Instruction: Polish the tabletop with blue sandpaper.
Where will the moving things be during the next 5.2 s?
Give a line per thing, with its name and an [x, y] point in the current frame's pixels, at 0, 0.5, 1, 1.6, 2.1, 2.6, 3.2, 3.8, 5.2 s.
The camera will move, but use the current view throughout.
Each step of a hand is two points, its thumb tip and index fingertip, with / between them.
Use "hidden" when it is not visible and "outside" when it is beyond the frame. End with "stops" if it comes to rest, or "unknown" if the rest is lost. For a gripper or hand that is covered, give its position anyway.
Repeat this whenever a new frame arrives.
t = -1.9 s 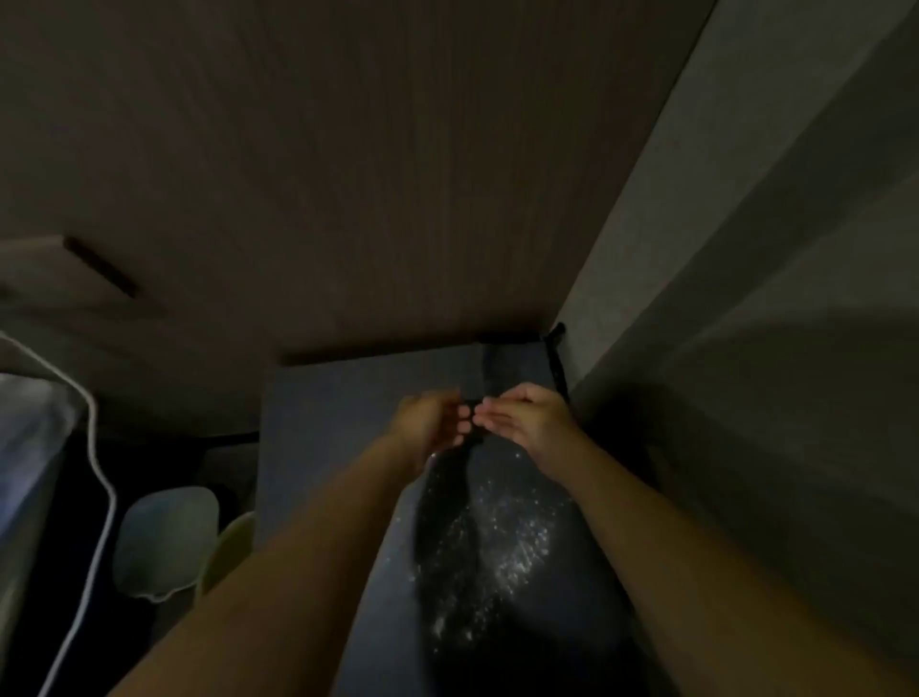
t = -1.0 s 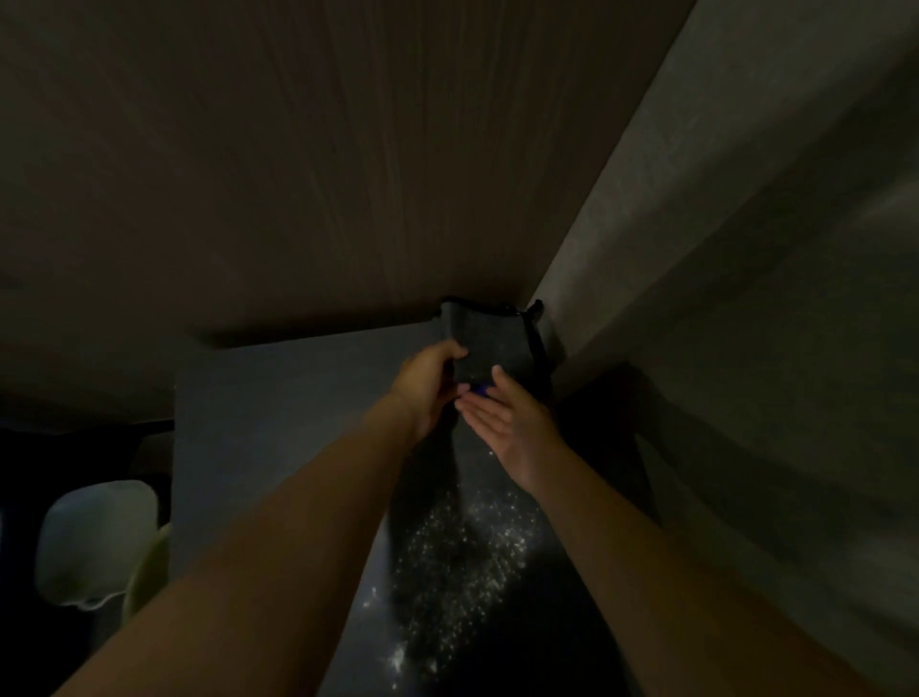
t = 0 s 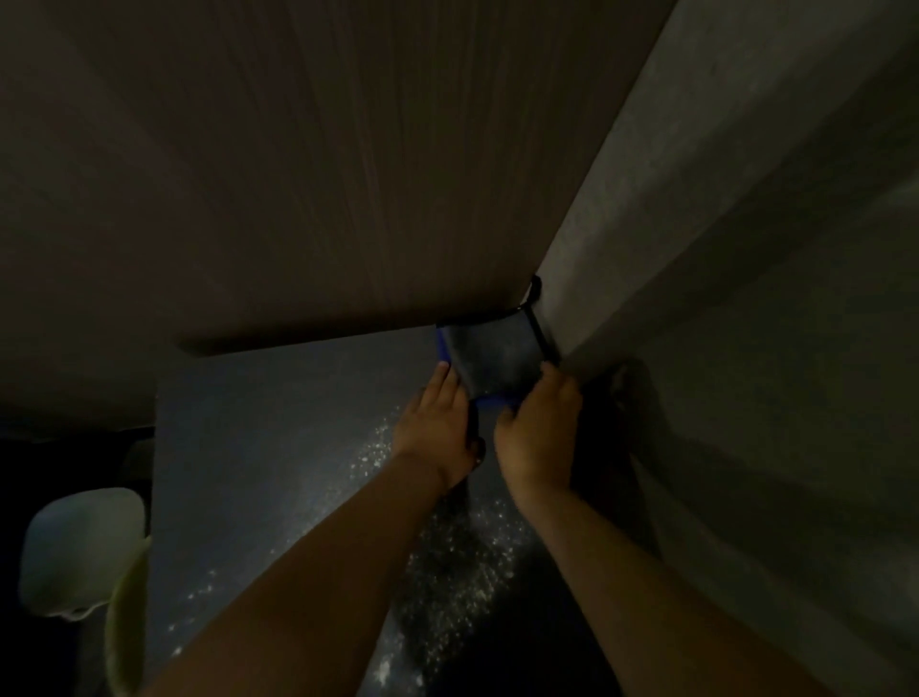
blue cloth pad with black trim: [448, 352] [448, 350] [459, 362] [395, 369] [393, 372] [396, 372] [396, 373] [393, 359] [308, 371]
gray cloth pad with black trim: [495, 356] [497, 349] [495, 344] [469, 358] [477, 364] [493, 358] stops
left hand: [486, 432]/[466, 359] [483, 430]/[470, 359] [479, 418]/[466, 360] [426, 416]/[399, 368] [425, 416]/[398, 369] [423, 419]/[398, 368] [423, 424]/[397, 369] [425, 434]/[394, 359] [325, 436]/[301, 367]
right hand: [511, 404]/[550, 358] [488, 386]/[486, 330] [505, 358]/[501, 306] [466, 391]/[452, 338] [479, 404]/[472, 350] [461, 420]/[464, 353] [426, 385]/[455, 334] [402, 410]/[404, 351] [302, 418]/[323, 362]

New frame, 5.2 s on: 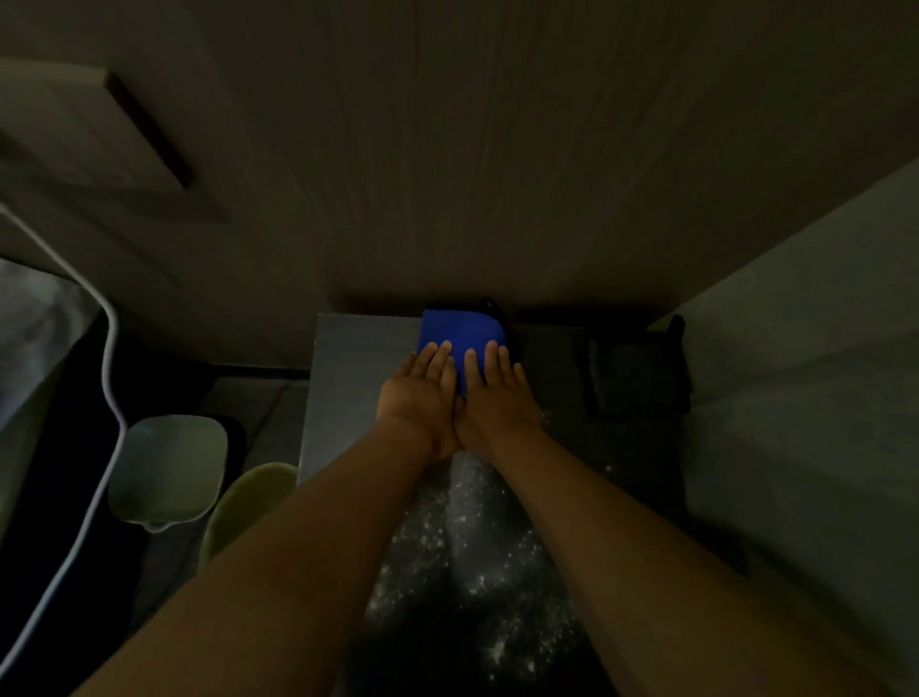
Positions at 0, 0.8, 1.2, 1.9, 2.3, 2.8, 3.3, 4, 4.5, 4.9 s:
blue cloth pad with black trim: [464, 348] [392, 345] [355, 340] [351, 346] [357, 405] [404, 401] [466, 405] [533, 419] [559, 454] [583, 469]
left hand: [473, 414]/[455, 343] [394, 395]/[383, 336] [355, 387]/[342, 333] [351, 395]/[349, 345] [351, 460]/[352, 403] [408, 457]/[403, 401] [479, 460]/[466, 403] [543, 473]/[530, 417] [572, 509]/[556, 450] [603, 526]/[579, 464]
right hand: [450, 392]/[472, 342] [387, 381]/[404, 340] [351, 383]/[365, 334] [360, 397]/[359, 340] [364, 465]/[366, 398] [407, 457]/[412, 394] [464, 457]/[469, 397] [531, 474]/[532, 412] [557, 507]/[558, 443] [589, 522]/[582, 455]

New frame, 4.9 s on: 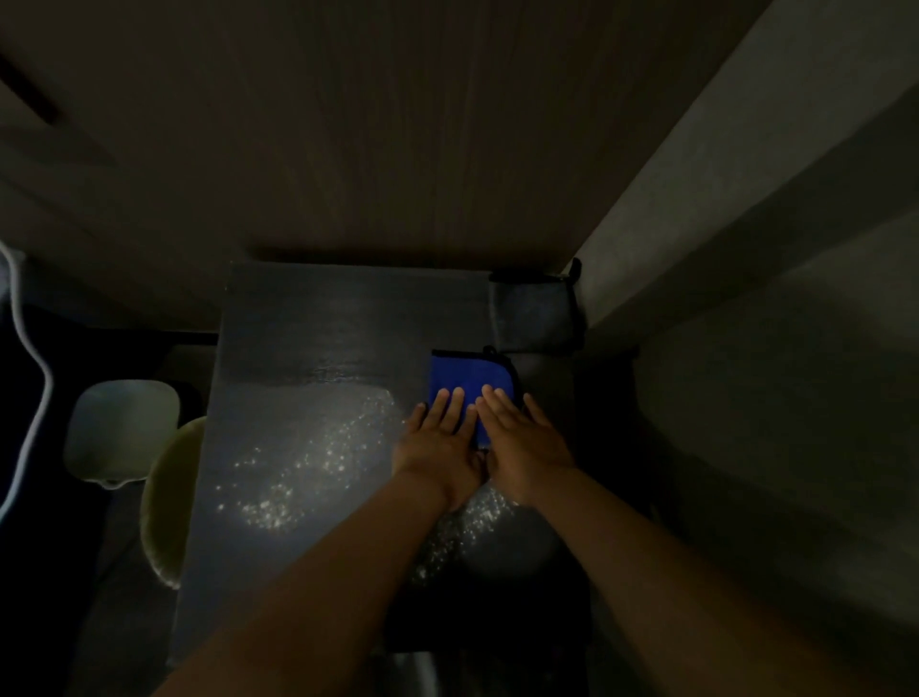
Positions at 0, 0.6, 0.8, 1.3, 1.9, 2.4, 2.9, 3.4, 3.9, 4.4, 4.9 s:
blue cloth pad with black trim: [474, 397] [537, 395] [549, 396] [490, 401] [368, 411] [259, 437] [210, 462] [225, 480] [353, 465] [457, 458] [516, 459]
left hand: [488, 446]/[474, 394] [553, 445]/[539, 394] [567, 445]/[554, 394] [498, 458]/[485, 397] [378, 469]/[365, 402] [284, 506]/[257, 431] [245, 531]/[213, 456] [243, 551]/[227, 476] [373, 535]/[356, 460] [472, 533]/[457, 457] [532, 528]/[515, 454]
right hand: [476, 443]/[476, 386] [540, 442]/[544, 389] [552, 441]/[558, 390] [480, 454]/[490, 392] [357, 467]/[371, 401] [258, 487]/[267, 429] [213, 518]/[216, 452] [242, 551]/[235, 473] [358, 521]/[359, 456] [467, 514]/[460, 451] [522, 510]/[518, 450]

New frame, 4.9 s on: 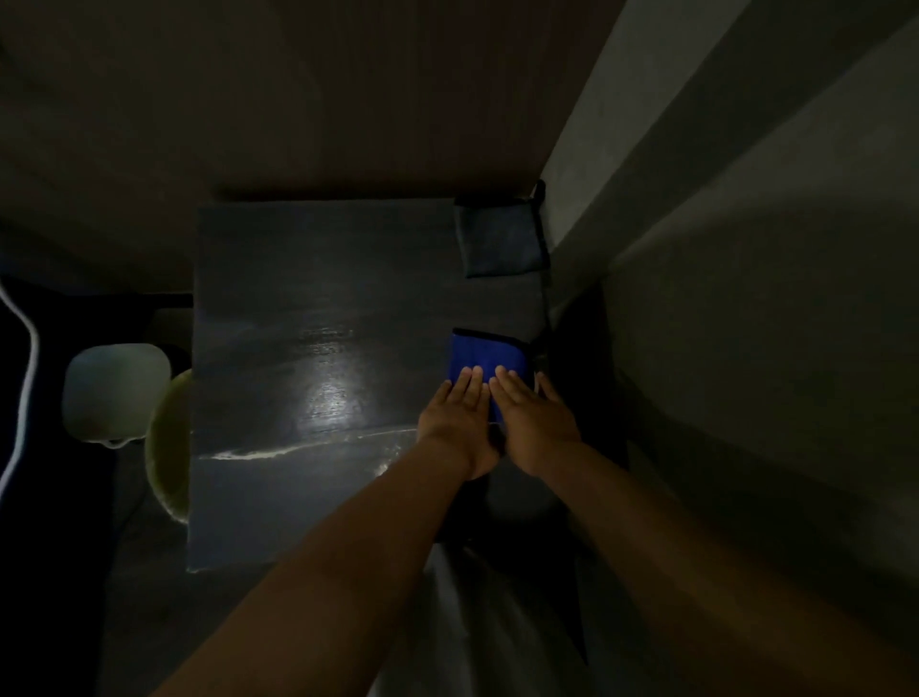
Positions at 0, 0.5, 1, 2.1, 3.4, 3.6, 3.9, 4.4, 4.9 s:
blue cloth pad with black trim: [490, 374] [502, 364] [496, 373] [510, 376] [507, 429] [503, 434] [505, 440] [520, 441] [518, 442]
left hand: [506, 432]/[489, 370] [503, 418]/[502, 363] [503, 455]/[490, 387] [506, 426]/[511, 376] [571, 531]/[548, 456] [547, 540]/[525, 469] [545, 590]/[519, 515] [556, 548]/[529, 510] [554, 519]/[513, 465]
right hand: [497, 419]/[492, 367] [493, 417]/[503, 370] [535, 362]/[494, 325] [565, 403]/[517, 360] [531, 441]/[488, 406] [546, 445]/[498, 403] [536, 466]/[509, 409] [533, 482]/[515, 427] [526, 462]/[500, 415]

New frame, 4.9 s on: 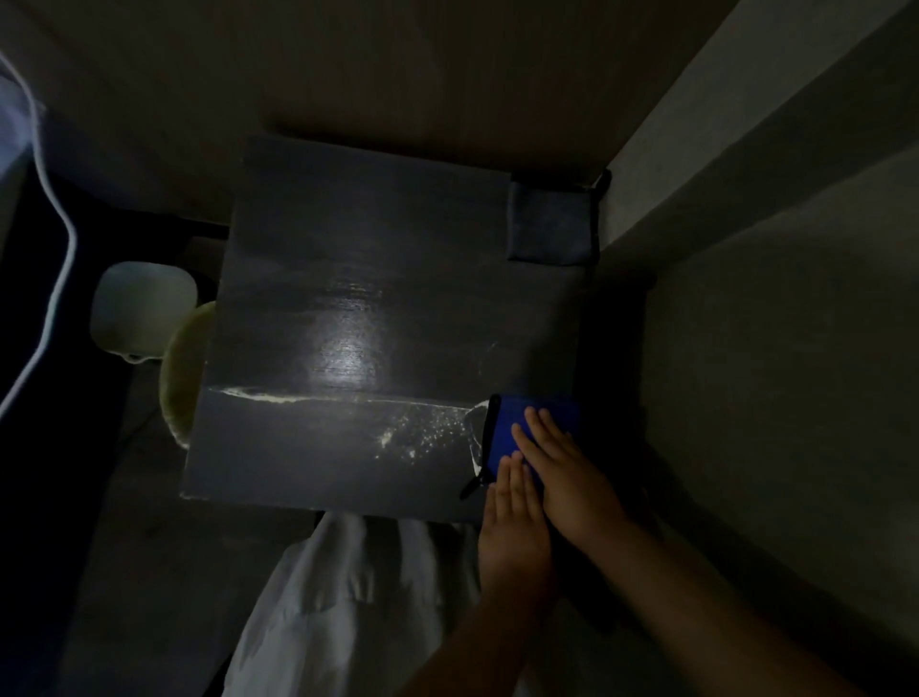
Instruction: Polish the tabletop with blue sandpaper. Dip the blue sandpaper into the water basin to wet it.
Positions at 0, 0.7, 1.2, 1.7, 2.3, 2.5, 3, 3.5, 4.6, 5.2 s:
blue cloth pad with black trim: [528, 438] [462, 437] [405, 429] [402, 430] [398, 431] [375, 429] [288, 410] [256, 412] [199, 390] [136, 376]
left hand: [550, 523]/[519, 460] [483, 509]/[451, 455] [424, 509]/[401, 453] [412, 498]/[391, 439] [406, 502]/[381, 441] [386, 500]/[359, 439] [301, 481]/[272, 422] [200, 430]/[187, 422] [164, 404]/[165, 422] [97, 393]/[99, 405]
right hand: [533, 460]/[516, 407] [452, 460]/[446, 406] [394, 454]/[399, 400] [404, 461]/[399, 401] [391, 458]/[390, 404] [369, 454]/[368, 401] [293, 436]/[287, 383] [268, 384]/[272, 356] [205, 346]/[211, 333] [139, 337]/[158, 330]

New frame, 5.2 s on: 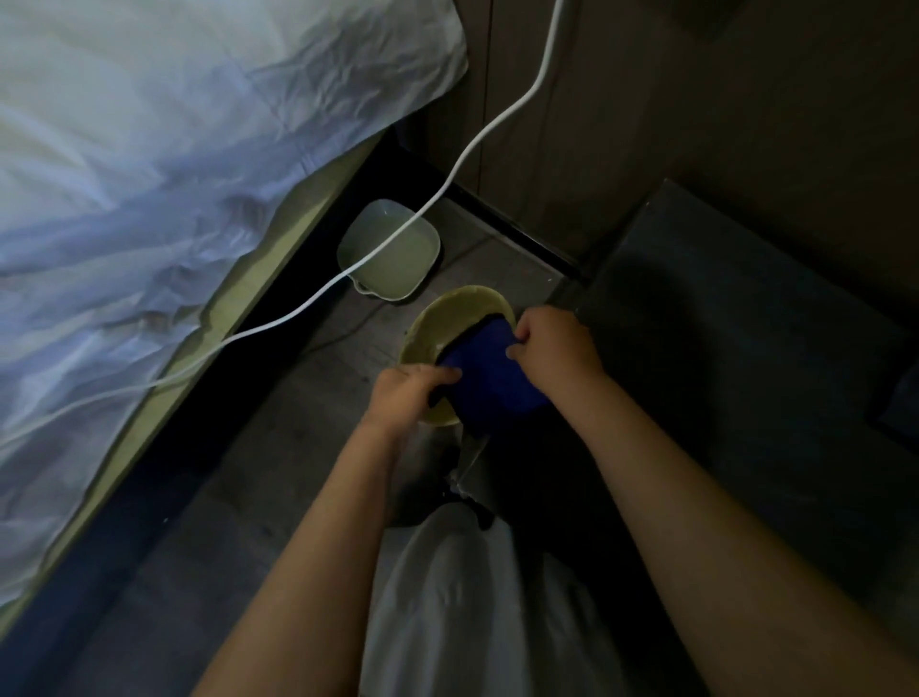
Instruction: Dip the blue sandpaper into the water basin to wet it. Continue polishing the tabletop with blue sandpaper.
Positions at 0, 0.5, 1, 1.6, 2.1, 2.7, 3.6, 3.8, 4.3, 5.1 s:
blue cloth pad with black trim: [490, 374] [492, 357] [565, 414] [635, 500] [702, 559] [827, 659] [823, 613] [844, 622] [816, 606] [703, 514]
left hand: [455, 375]/[451, 386] [452, 357]/[437, 371] [517, 418]/[500, 435] [596, 508]/[578, 513] [648, 579]/[640, 486] [786, 677]/[774, 610] [802, 627]/[772, 612] [798, 655]/[780, 615] [774, 666]/[808, 596] [697, 596]/[701, 501]
right hand: [509, 341]/[516, 336] [510, 341]/[522, 328] [592, 398]/[591, 391] [674, 459]/[664, 452] [770, 620]/[745, 606] outside [846, 571]/[844, 550] [854, 614]/[880, 574] [818, 650]/[832, 586] [698, 536]/[707, 485]

